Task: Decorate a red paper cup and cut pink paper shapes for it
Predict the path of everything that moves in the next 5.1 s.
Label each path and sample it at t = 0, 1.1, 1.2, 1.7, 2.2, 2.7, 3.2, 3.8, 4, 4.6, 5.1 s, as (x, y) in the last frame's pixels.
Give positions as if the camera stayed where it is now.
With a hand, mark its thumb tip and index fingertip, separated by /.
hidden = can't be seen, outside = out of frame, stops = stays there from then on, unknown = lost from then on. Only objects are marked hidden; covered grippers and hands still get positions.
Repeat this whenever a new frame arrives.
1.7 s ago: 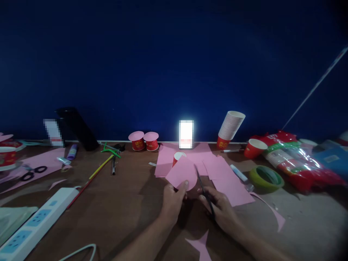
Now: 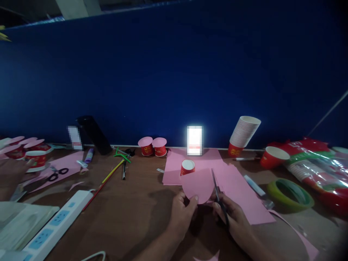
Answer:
pink paper piece with a rounded edge: (198, 186) (205, 190) (205, 190) (203, 190) stops
black-handled scissors: (218, 196) (221, 209) (220, 209) (220, 210) stops
left hand: (197, 195)/(196, 199) (200, 200)/(201, 204) stops
right hand: (213, 203)/(212, 201) (210, 210)/(209, 203) (210, 210)/(209, 204) (211, 210)/(207, 195) (210, 211)/(206, 196) (210, 211)/(207, 198) stops

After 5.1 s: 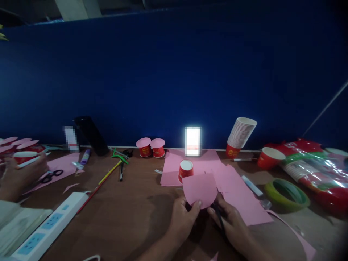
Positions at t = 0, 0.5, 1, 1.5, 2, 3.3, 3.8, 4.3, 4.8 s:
right hand: (208, 210)/(204, 200) (208, 211)/(204, 201) (209, 211)/(204, 199) (208, 212)/(204, 200) (208, 211)/(204, 198) (208, 213)/(206, 209) (209, 213)/(211, 216) (208, 212)/(207, 210) (208, 212)/(208, 210)

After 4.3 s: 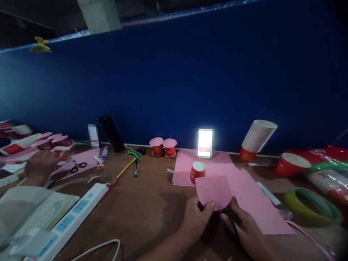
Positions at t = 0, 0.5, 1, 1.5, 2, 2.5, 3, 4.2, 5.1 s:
pink paper piece with a rounded edge: (214, 192) (214, 192) (214, 192) (213, 192) (212, 191) (207, 186) (203, 184) (204, 188) (204, 187)
black-handled scissors: (229, 215) (229, 216) (229, 216) (229, 216) (229, 214) (232, 202) (231, 202) (224, 208) (224, 207)
left hand: (211, 202)/(213, 206) (212, 202)/(213, 206) (212, 202)/(214, 205) (213, 202)/(213, 206) (212, 201)/(212, 205) (210, 198)/(210, 202) (208, 195)/(208, 198) (213, 200)/(214, 202) (213, 200)/(213, 202)
right hand: (221, 214)/(220, 212) (221, 214)/(220, 213) (221, 216)/(223, 216) (221, 215)/(218, 208) (222, 213)/(216, 199) (225, 209)/(221, 195) (225, 211)/(221, 194) (219, 217)/(214, 203) (218, 217)/(213, 205)

